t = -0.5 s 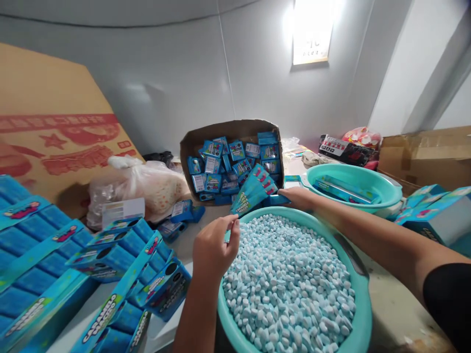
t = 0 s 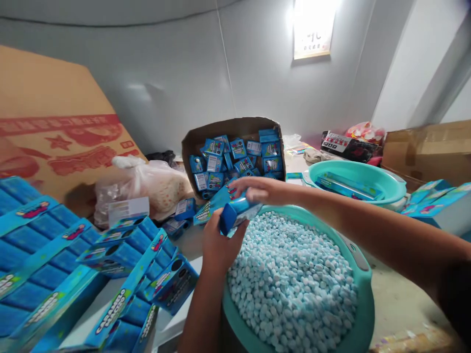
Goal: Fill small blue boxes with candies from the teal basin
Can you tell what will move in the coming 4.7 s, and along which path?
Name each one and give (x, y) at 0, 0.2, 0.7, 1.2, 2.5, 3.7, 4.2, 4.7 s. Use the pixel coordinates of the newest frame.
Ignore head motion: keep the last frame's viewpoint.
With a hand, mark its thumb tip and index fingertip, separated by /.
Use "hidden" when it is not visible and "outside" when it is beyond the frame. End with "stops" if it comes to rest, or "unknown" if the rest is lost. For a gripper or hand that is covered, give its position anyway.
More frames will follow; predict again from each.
small blue candy box: (237, 213) (207, 207) (213, 212) (191, 222) (228, 208) (230, 211) (231, 210) (234, 213)
teal cardboard display tray: (213, 205) (208, 208) (198, 213) (169, 188) (368, 169) (326, 116) (295, 160) (297, 164)
teal cardboard display tray: (347, 187) (347, 187) hidden hidden (337, 181) (317, 123) (294, 163) hidden
left hand: (242, 218)/(227, 209) (218, 213)/(203, 214) (217, 223)/(198, 220) (190, 224)/(173, 236) (235, 215)/(229, 208) (237, 212)/(221, 211) (240, 212)/(221, 212) (243, 214)/(224, 213)
right hand: (239, 199)/(231, 190) (225, 182)/(220, 174) (209, 209)/(202, 200) (169, 194)/(167, 193) (340, 179)/(340, 170) (314, 141)/(308, 138) (299, 167)/(297, 162) unknown

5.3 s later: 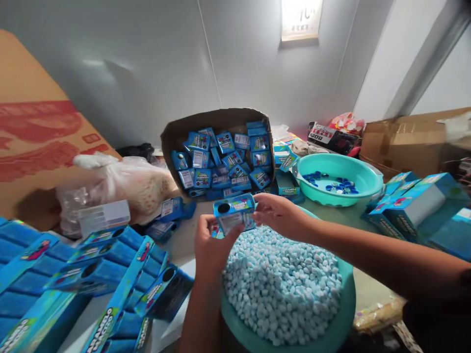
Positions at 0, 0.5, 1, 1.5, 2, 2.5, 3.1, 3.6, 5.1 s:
small blue candy box: (235, 214) (230, 217) (237, 224) (244, 217) (250, 218) (246, 216) (248, 216) (245, 218) (252, 224)
handful of pale blue candies: hidden hidden hidden hidden hidden hidden (269, 227) (278, 214) (243, 203)
left hand: (241, 223)/(221, 213) (242, 222)/(225, 216) (250, 230)/(226, 215) (255, 228)/(241, 212) (257, 229)/(243, 215) (256, 227)/(241, 212) (258, 228)/(245, 213) (257, 229)/(241, 216) (258, 229)/(248, 212)
right hand: (248, 214)/(248, 208) (245, 293)/(244, 243) (273, 232)/(266, 224) (271, 246)/(268, 238) (259, 232)/(263, 235) unknown

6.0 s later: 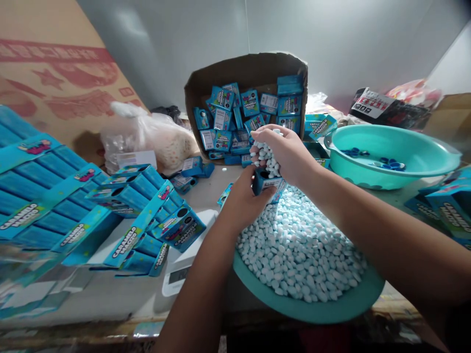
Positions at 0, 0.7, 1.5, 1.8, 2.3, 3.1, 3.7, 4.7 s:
handful of pale blue candies: (265, 157) (267, 158) (268, 159) (269, 159) (267, 163) (270, 171) hidden hidden
left hand: (274, 186)/(268, 169) (274, 188)/(267, 168) (274, 187)/(267, 168) (274, 188)/(266, 167) (276, 189)/(272, 175) (274, 190)/(270, 171) (273, 188)/(267, 168) (286, 310)/(275, 294)
right hand: (248, 131)/(257, 137) (252, 132)/(263, 139) (255, 133)/(263, 142) (254, 132)/(262, 144) (247, 131)/(259, 149) (247, 127)/(266, 145) (253, 126)/(257, 154) (275, 163)/(281, 166)

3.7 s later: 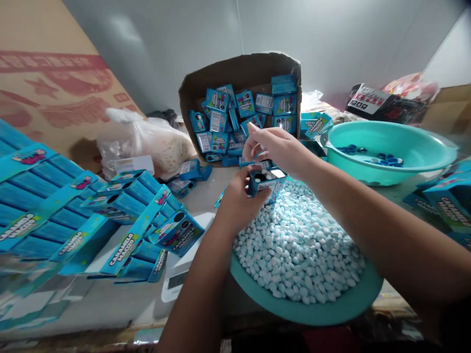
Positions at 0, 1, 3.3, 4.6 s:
left hand: (269, 189)/(262, 169) (285, 312)/(275, 296) (241, 158)/(227, 160) (265, 187)/(256, 165)
right hand: (244, 128)/(250, 156) (269, 164)/(275, 167) (258, 174)/(264, 172) (266, 170)/(269, 171)

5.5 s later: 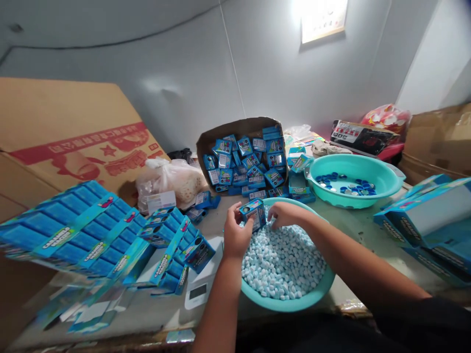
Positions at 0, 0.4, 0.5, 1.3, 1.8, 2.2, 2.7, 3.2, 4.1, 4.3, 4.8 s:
small blue candy box: (252, 214) (253, 213) (250, 215) (246, 217) (244, 216) (243, 216) (246, 215) (244, 214) (217, 206) (180, 222) (167, 237)
left hand: (253, 214)/(241, 203) (254, 215)/(244, 204) (254, 216)/(245, 204) (253, 215)/(243, 205) (253, 215)/(243, 204) (253, 215)/(242, 204) (254, 216)/(242, 203) (254, 216)/(240, 203) (220, 215)/(202, 196) (182, 221)/(167, 211) (168, 244)/(153, 250)
right hand: (273, 226)/(268, 220) (248, 189)/(247, 182) (241, 192)/(239, 185) (240, 205)/(239, 200) (242, 207)/(240, 205) (243, 208)/(240, 207) (240, 199)/(240, 205) (243, 198)/(236, 207) (252, 204)/(253, 202) (241, 218)/(239, 213) (217, 213)/(206, 211)

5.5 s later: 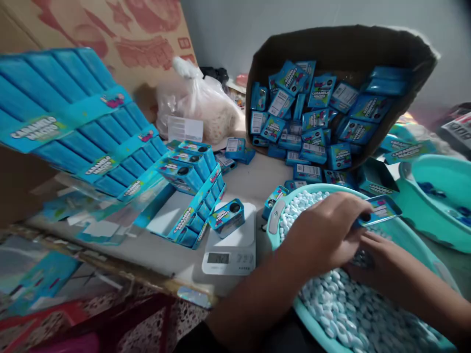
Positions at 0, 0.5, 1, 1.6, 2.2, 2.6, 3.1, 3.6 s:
small blue candy box: (377, 211) (358, 217) (415, 256) (396, 244) (394, 245) (393, 243) (389, 242) (381, 239)
handful of pale blue candies: (363, 255) (394, 244) outside (460, 223) (451, 228) (430, 221) (442, 222) hidden
left hand: (364, 230)/(376, 214) (348, 225)/(351, 202) (415, 271)/(426, 249) (404, 259)/(400, 227) (400, 255)/(401, 236) (397, 256)/(403, 237) (400, 253)/(400, 236) (395, 250)/(393, 228)
right hand: (344, 260)/(334, 243) (368, 241)/(366, 242) outside outside outside outside outside outside/(451, 235)

